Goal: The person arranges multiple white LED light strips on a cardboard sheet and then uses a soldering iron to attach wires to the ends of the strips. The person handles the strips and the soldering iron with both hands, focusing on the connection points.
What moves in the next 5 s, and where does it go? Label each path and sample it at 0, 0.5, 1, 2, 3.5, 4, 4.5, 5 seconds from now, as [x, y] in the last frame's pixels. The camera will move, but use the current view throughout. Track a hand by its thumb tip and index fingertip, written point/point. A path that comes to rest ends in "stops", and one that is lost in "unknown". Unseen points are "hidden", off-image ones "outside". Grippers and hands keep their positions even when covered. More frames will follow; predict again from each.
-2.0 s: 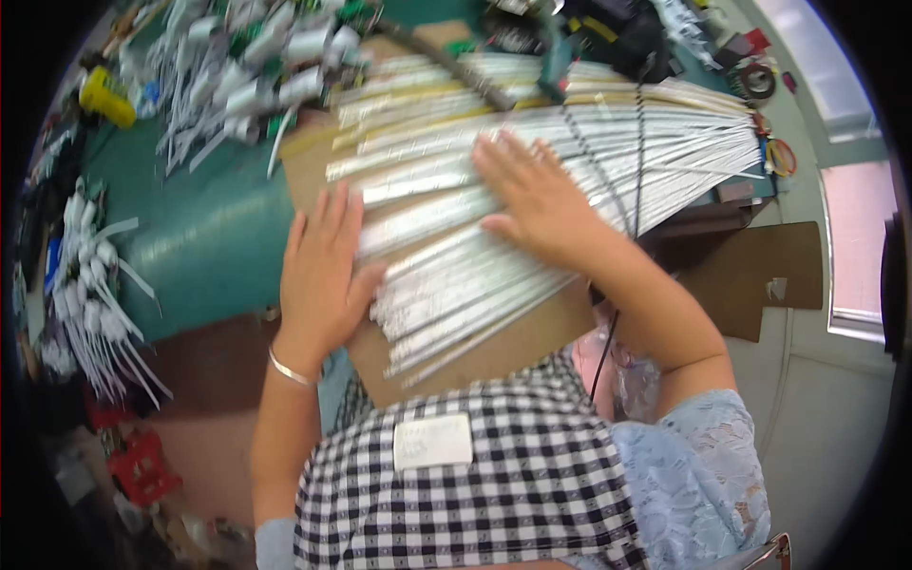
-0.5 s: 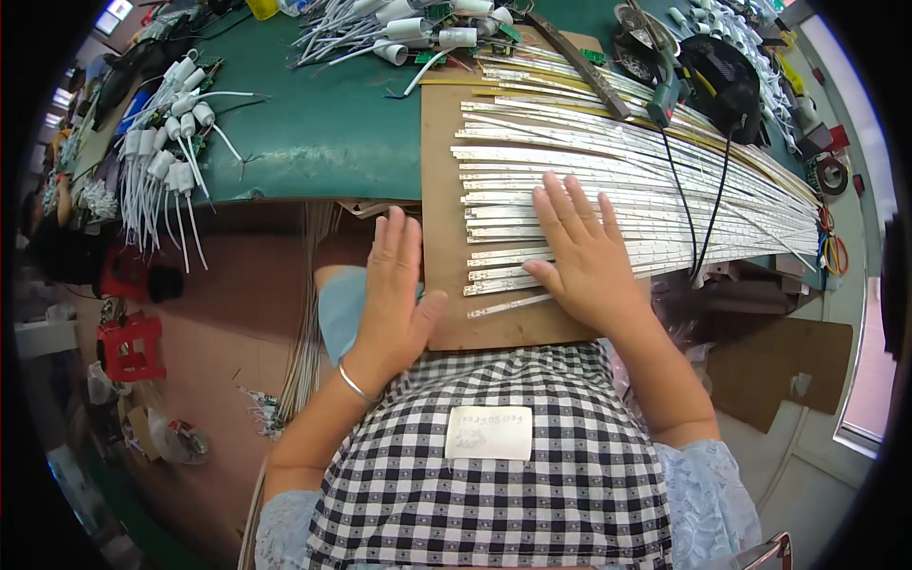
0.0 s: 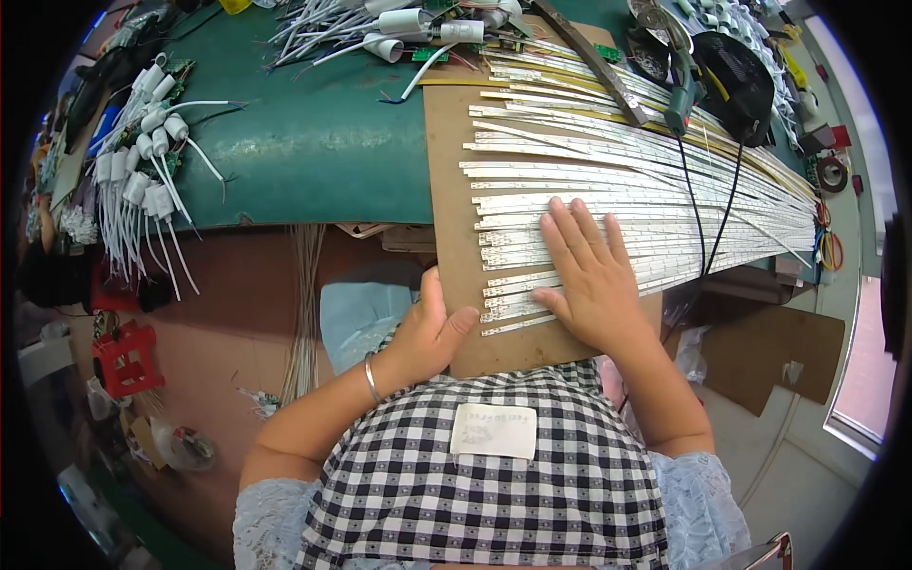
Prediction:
brown cardboard sheet: [534, 221] [548, 214] [562, 213] stops
flat dark metal bar: [593, 60] [593, 60] [593, 60] [629, 112] [558, 246] stops
green soldering gun: [683, 94] [683, 94] [683, 94] [683, 94] [683, 94] [683, 94] [702, 88] [836, 254]
left hand: [476, 308]/[455, 260] [493, 308]/[478, 261] [478, 280]/[445, 209] [475, 285]/[442, 208] unknown
right hand: [530, 292]/[546, 218] [533, 296]/[545, 219] [492, 190]/[494, 123] [618, 115]/[627, 100] [518, 378]/[512, 303] [693, 107]/[713, 98] [686, 77]/[698, 91] [811, 227]/[807, 231]

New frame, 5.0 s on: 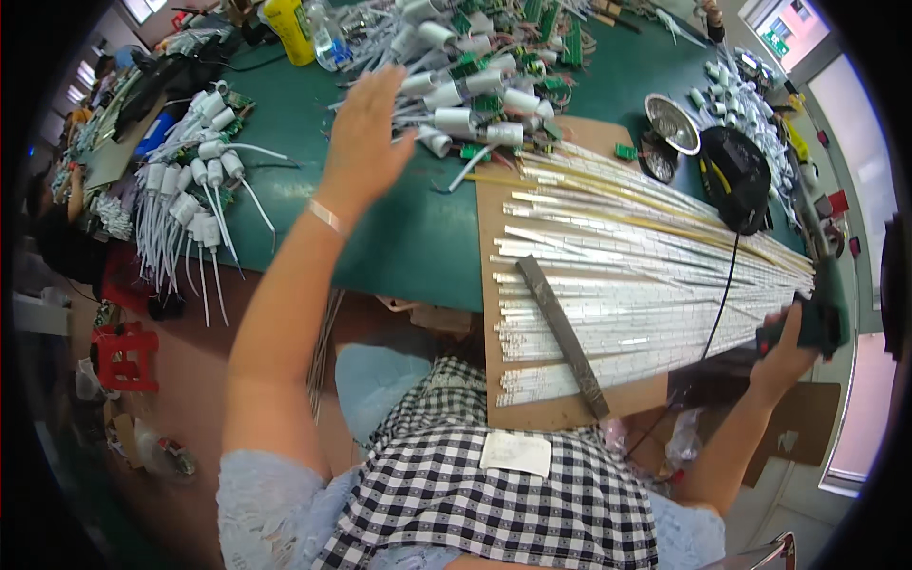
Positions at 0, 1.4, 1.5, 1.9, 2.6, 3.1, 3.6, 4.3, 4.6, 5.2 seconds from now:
green soldering gun: [812, 325] [734, 373] [716, 367] [684, 378] [675, 382] [634, 454] [622, 456] [604, 474] [594, 472] [586, 471]
bunch of wired white end caps: [463, 71] [465, 121] [461, 156] stops
white end cap with driver board and wires: hidden [413, 195] [413, 206] [430, 205] [419, 206] [459, 406] [452, 410] [462, 403] stops
left hand: [408, 132]/[398, 70] [404, 187]/[436, 166] [413, 236]/[438, 222] [436, 240]/[458, 226] [441, 217]/[442, 214] [484, 412]/[485, 405] [483, 413]/[479, 406] [485, 409]/[476, 402] stops
right hand: [794, 303]/[791, 307] [699, 392]/[711, 379] [681, 392]/[691, 377] [646, 410]/[653, 393] [639, 414]/[633, 411] [608, 485]/[609, 454] [591, 485]/[594, 454] [583, 485]/[583, 472] [586, 467]/[572, 466] [578, 469]/[573, 463]

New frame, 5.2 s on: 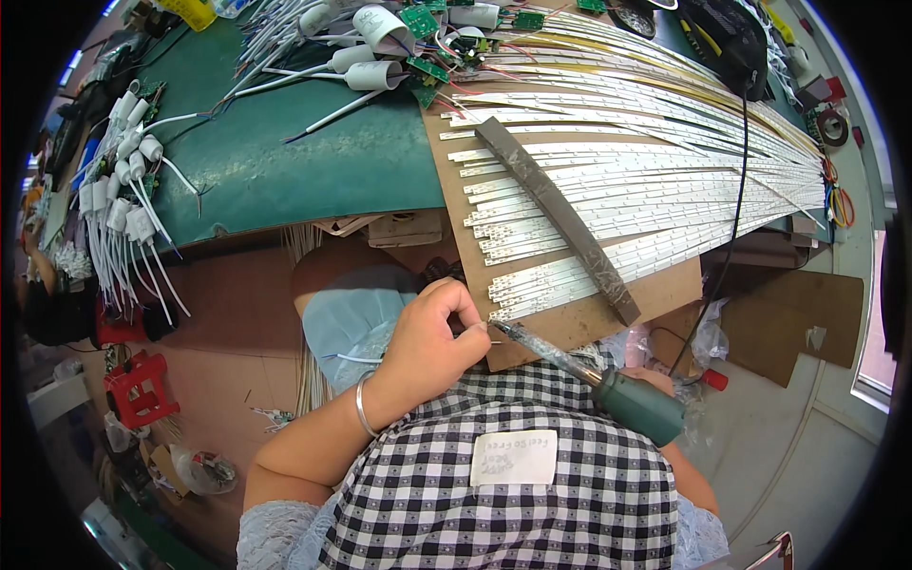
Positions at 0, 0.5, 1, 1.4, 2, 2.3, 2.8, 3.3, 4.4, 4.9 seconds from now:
green soldering gun: [620, 395] [622, 398] [617, 398] [619, 397] [661, 338] [609, 266] [610, 277] [606, 273] [603, 270] [598, 268]
white end cap with driver board and wires: [452, 328] [450, 327] [450, 327] [450, 326] [447, 325] [443, 323] [443, 326] [441, 338] stops
left hand: [479, 331]/[465, 326] [478, 329]/[464, 326] [478, 330]/[464, 326] [478, 329]/[465, 326] [474, 326]/[465, 325] [472, 324]/[464, 323] [471, 326]/[461, 324] [472, 342]/[474, 334] [458, 332]/[458, 324] [465, 329]/[461, 322]
right hand: [610, 392]/[602, 385] [619, 392]/[605, 397] [608, 398]/[605, 394] [609, 399]/[606, 394] [615, 382]/[609, 323] [582, 330]/[568, 242] [567, 339]/[553, 253] [565, 335]/[557, 251] stops

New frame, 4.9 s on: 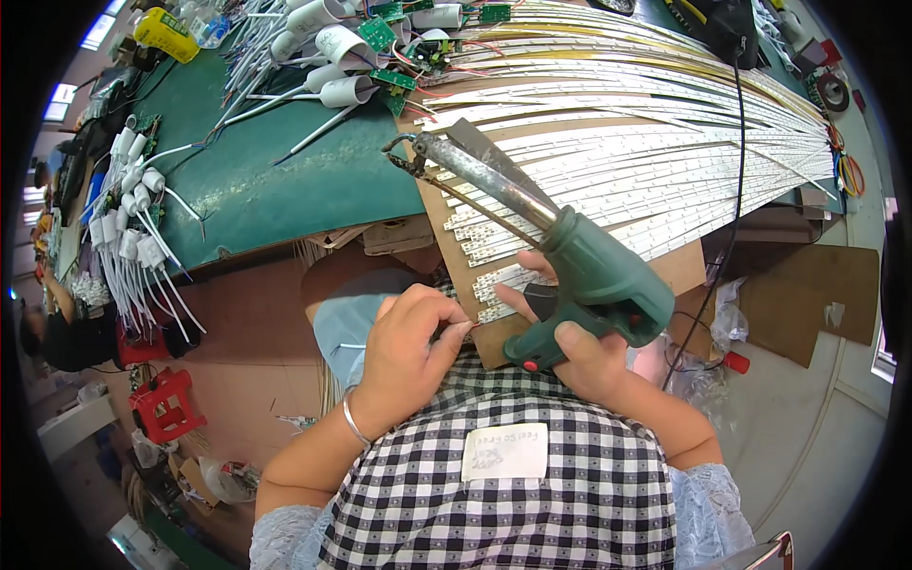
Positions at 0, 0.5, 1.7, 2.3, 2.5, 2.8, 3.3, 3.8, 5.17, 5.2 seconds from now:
green soldering gun: [589, 261] [589, 260] [579, 253] [641, 404] [629, 398] [622, 396] [627, 396] [661, 380] [739, 309] [740, 310]
left hand: [462, 330]/[456, 323] [462, 340]/[457, 335] [474, 325]/[475, 322] [474, 327]/[476, 325] [474, 326]/[475, 324] [474, 327]/[475, 324] [474, 326]/[476, 324] [472, 327]/[475, 325] [457, 277]/[454, 269] [441, 219]/[438, 209]
right hand: [550, 328]/[545, 246] [549, 327]/[542, 247] [549, 319]/[540, 238] [641, 394]/[625, 388] [625, 396]/[614, 391] [613, 406]/[613, 395] [614, 403]/[614, 391] [633, 395]/[628, 369] [716, 345]/[694, 295] [717, 345]/[697, 295]

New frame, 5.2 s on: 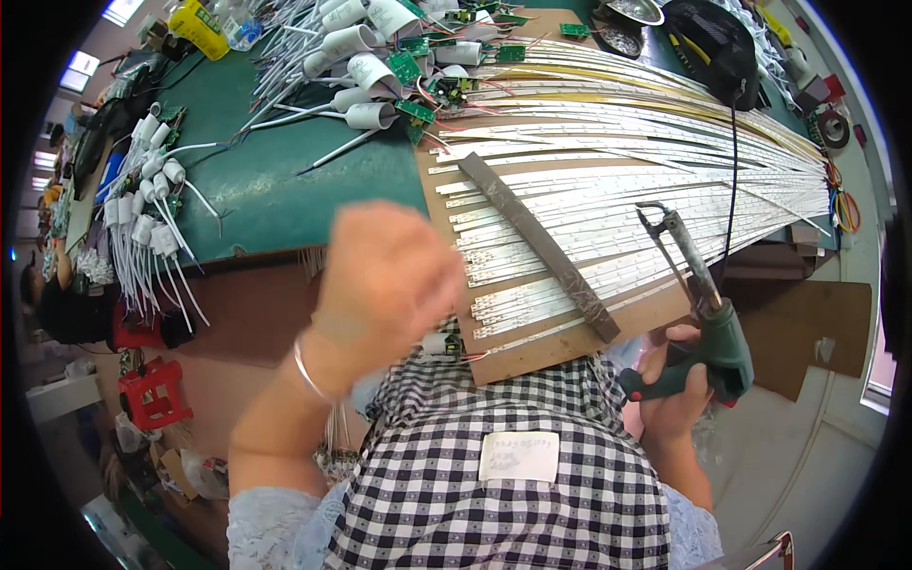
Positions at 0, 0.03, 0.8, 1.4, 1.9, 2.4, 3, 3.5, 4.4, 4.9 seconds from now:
green soldering gun: [720, 338] [720, 339] [710, 337] [716, 328] [721, 338] [666, 373] [613, 415] [601, 408] [600, 409] [621, 414]
left hand: [458, 297]/[455, 289] [447, 244]/[445, 234] [485, 101]/[479, 96] unknown
right hand: [695, 371]/[678, 324] [696, 371]/[681, 324] [693, 365]/[675, 326] [690, 359]/[682, 317] [695, 374]/[672, 324] [647, 406]/[625, 361] [606, 420]/[592, 416] [584, 419]/[587, 405] [582, 418]/[586, 403] [595, 430]/[594, 407]

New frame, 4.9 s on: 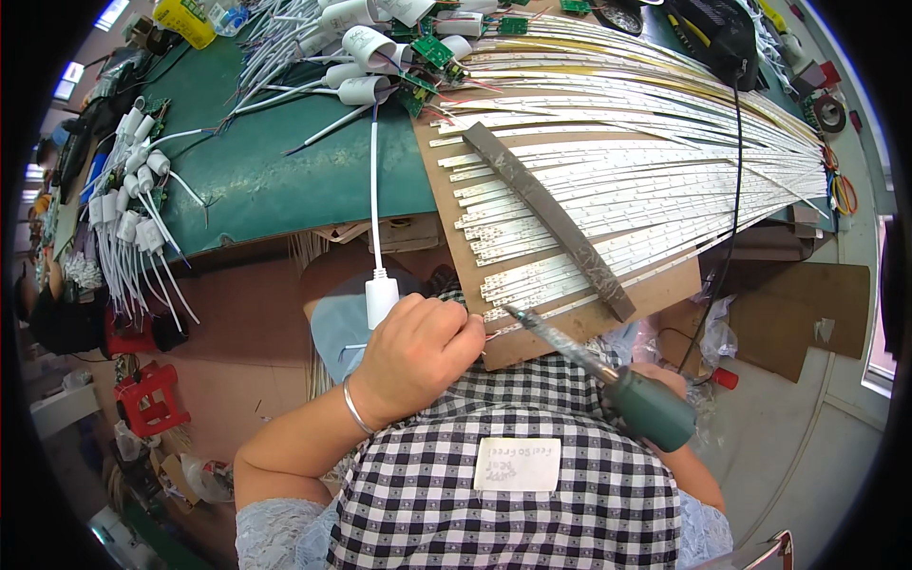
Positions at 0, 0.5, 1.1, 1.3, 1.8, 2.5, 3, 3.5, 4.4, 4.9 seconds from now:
green soldering gun: [636, 398] [658, 362] [616, 285] [616, 284] [613, 291] [637, 386] [625, 383] [657, 374] [674, 357] [671, 353]
white end cap with driver board and wires: [382, 298] [380, 298] [388, 288] [388, 292] [385, 289] [389, 285] [387, 286] [388, 286] [440, 302] [440, 302]
left hand: [468, 338]/[472, 328] [464, 338]/[476, 323] [453, 345]/[461, 327] [457, 338]/[460, 326] [467, 324]/[467, 320] [472, 324]/[468, 319] [470, 323]/[470, 318] [471, 323]/[469, 319] [425, 241]/[419, 233] [435, 116]/[445, 111]
right hand: [609, 415]/[607, 392] [620, 385]/[608, 358] [596, 335]/[573, 251] [592, 337]/[571, 250] [590, 339]/[554, 262] [613, 396]/[615, 389] [610, 396]/[608, 383] [627, 384]/[620, 367] [651, 380]/[629, 341] [649, 383]/[627, 339]

